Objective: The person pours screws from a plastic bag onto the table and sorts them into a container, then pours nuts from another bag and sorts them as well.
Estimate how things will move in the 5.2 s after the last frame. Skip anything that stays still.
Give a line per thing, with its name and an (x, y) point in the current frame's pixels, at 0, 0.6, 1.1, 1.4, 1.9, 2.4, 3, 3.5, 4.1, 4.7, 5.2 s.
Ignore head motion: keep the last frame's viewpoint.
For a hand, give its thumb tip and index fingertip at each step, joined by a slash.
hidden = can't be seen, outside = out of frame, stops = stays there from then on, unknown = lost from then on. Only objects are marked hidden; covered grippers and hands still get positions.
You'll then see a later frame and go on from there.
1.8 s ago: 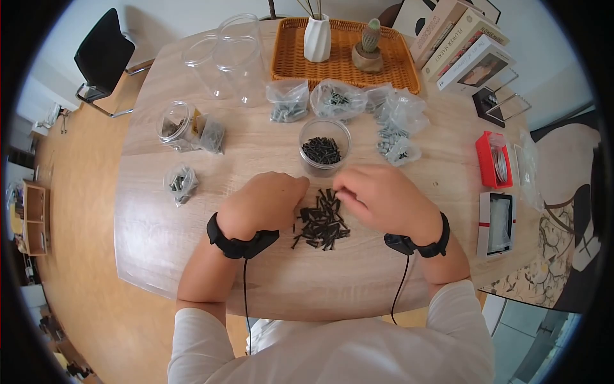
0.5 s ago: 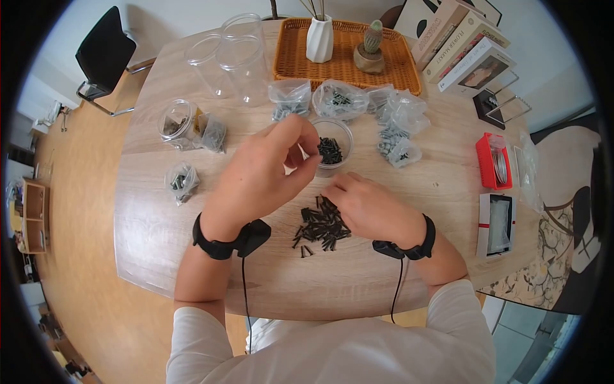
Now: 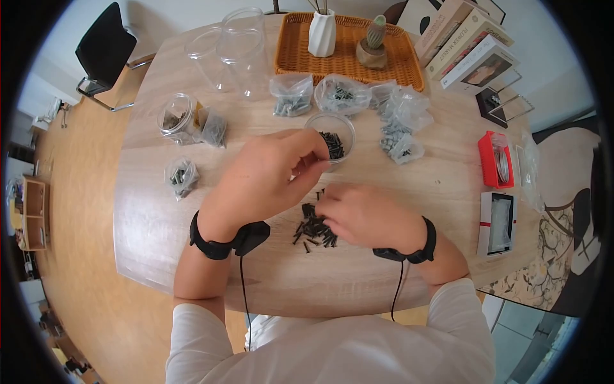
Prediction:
left hand: (316, 168)/(315, 159) (294, 191)/(295, 188) (302, 196)/(303, 190) (294, 213)/(294, 197) (293, 213)/(296, 196) (287, 199)/(292, 182) (302, 153)/(296, 138) (297, 227)/(301, 215) (296, 222)/(306, 203) (307, 196)/(309, 192) (327, 192)/(315, 182)
right hand: (334, 220)/(327, 211) (315, 247)/(314, 241) (315, 244)/(312, 239) (316, 243)/(312, 239) (317, 243)/(313, 239) (320, 243)/(315, 235) (321, 237)/(319, 230) (345, 210)/(341, 204) (350, 204)/(345, 203) (364, 154)/(363, 144) (332, 204)/(340, 192)

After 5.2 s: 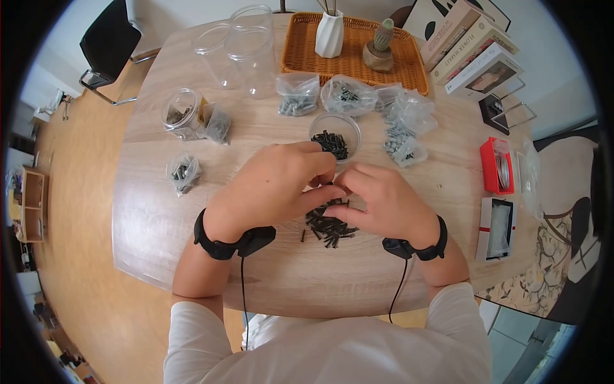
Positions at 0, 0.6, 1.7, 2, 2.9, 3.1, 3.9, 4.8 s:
left hand: (332, 193)/(320, 182) (331, 197)/(315, 190) (351, 234)/(354, 225) (353, 228)/(356, 220) (323, 144)/(333, 120) (315, 173)/(324, 158) (322, 194)/(326, 185) (316, 197)/(316, 189)
right hand: (336, 205)/(345, 193) (339, 190)/(346, 183) (373, 151)/(379, 133) (370, 162)/(373, 151) (358, 198)/(360, 195) (359, 198)/(360, 193) (356, 210)/(353, 201) (357, 209)/(357, 202)

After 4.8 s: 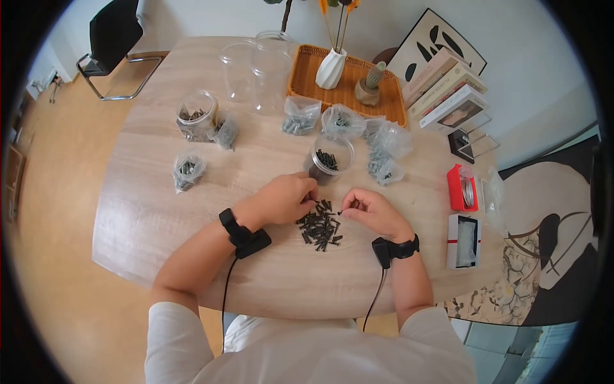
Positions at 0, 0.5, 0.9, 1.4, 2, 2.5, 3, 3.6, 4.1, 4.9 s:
black screw: (341, 211) (359, 145) hidden hidden hidden hidden hidden hidden hidden hidden
black screw: hidden hidden hidden (317, 204) (336, 149) hidden hidden hidden hidden hidden
left hand: (310, 204)/(311, 197) (312, 205)/(311, 199) (315, 205)/(312, 200) (314, 205)/(312, 200) (330, 156)/(330, 145) (311, 210)/(318, 206) (308, 209)/(310, 205) (307, 206)/(310, 203) (330, 188)/(332, 180) (293, 213)/(299, 205)
right hand: (345, 216)/(346, 211) (368, 153)/(373, 143) (364, 181)/(364, 169) (336, 195)/(339, 194) (336, 198)/(339, 195) (338, 210)/(340, 204) (339, 244)/(342, 239) (340, 239)/(342, 239) (339, 240)/(343, 237) (348, 224)/(351, 220)

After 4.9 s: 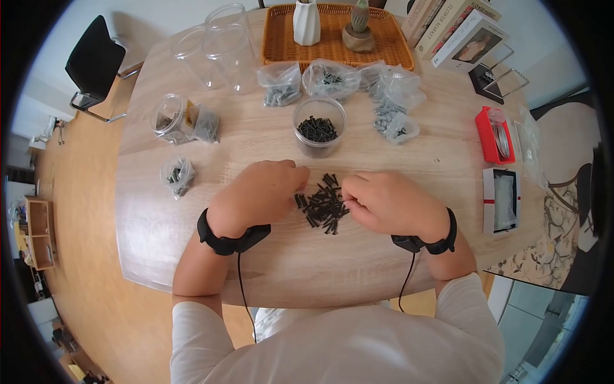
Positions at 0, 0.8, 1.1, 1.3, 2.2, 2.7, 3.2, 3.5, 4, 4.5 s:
black screw: hidden (334, 183) (350, 168) (369, 130) (324, 168) (328, 169) (327, 175) (362, 120) hidden hidden
left hand: (288, 198)/(295, 188) (296, 198)/(301, 190) (298, 195)/(299, 188) (299, 194)/(299, 189) (323, 168)/(326, 166) (321, 153)/(329, 167) (324, 157)/(330, 173) (290, 120)/(295, 148) (300, 189)/(301, 184) (293, 201)/(298, 195)
right hand: (351, 204)/(354, 198) (347, 186)/(340, 179) (348, 178)/(342, 165) (358, 146)/(359, 126) (337, 186)/(333, 173) (334, 173)/(326, 160) (332, 175)/(329, 164) (350, 132)/(363, 116) (348, 186)/(346, 172) (334, 183)/(334, 178)

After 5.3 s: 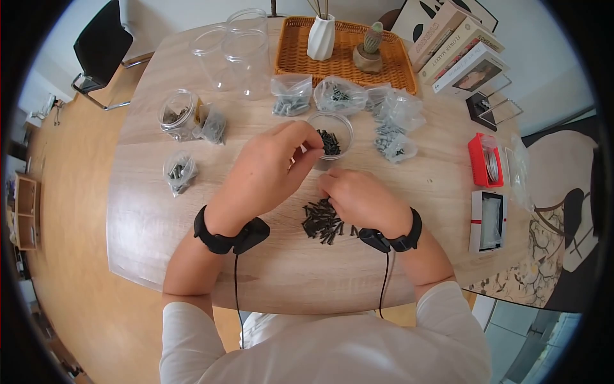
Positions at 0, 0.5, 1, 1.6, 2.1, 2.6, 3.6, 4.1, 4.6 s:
black screw: (319, 151) (313, 135) hidden hidden hidden hidden hidden hidden hidden
black screw: hidden hidden hidden hidden (353, 166) (374, 124) hidden hidden hidden
left hand: (313, 155)/(313, 146) (314, 140)/(313, 130) (305, 209)/(307, 203) (307, 207)/(306, 202) (302, 209)/(305, 195) (310, 197)/(308, 192) (308, 189)/(317, 186) (298, 210)/(305, 206) (300, 208)/(302, 206)
right hand: (336, 197)/(331, 192) (337, 196)/(333, 194) (346, 194)/(341, 190) (356, 216)/(357, 212) (357, 169)/(358, 154) (375, 131)/(378, 120) (370, 168)/(372, 161) (353, 198)/(351, 190) (347, 200)/(342, 198)

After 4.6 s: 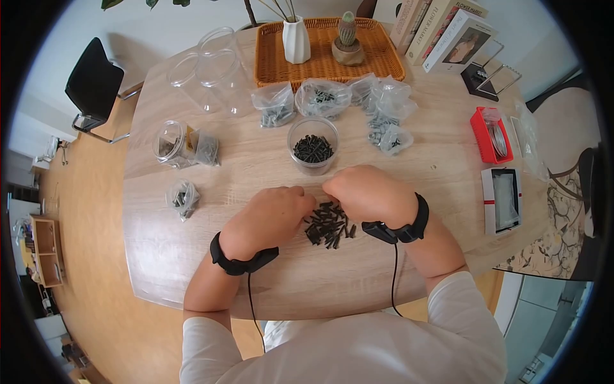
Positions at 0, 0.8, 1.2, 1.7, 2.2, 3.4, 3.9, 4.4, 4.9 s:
left hand: (299, 217)/(301, 214) (307, 199)/(311, 192) (323, 204)/(317, 198) (318, 206)/(316, 199) (317, 207)/(319, 197) (265, 96)/(263, 78) (310, 127)/(307, 110) (263, 132)/(280, 121) (318, 207)/(323, 199)
right hand: (346, 201)/(341, 200) (347, 202)/(343, 200) (352, 202)/(349, 199) (351, 199)/(349, 198) (351, 203)/(349, 199) (349, 119)/(345, 97) (337, 165)/(325, 111) (347, 165)/(336, 113) (353, 210)/(351, 202)

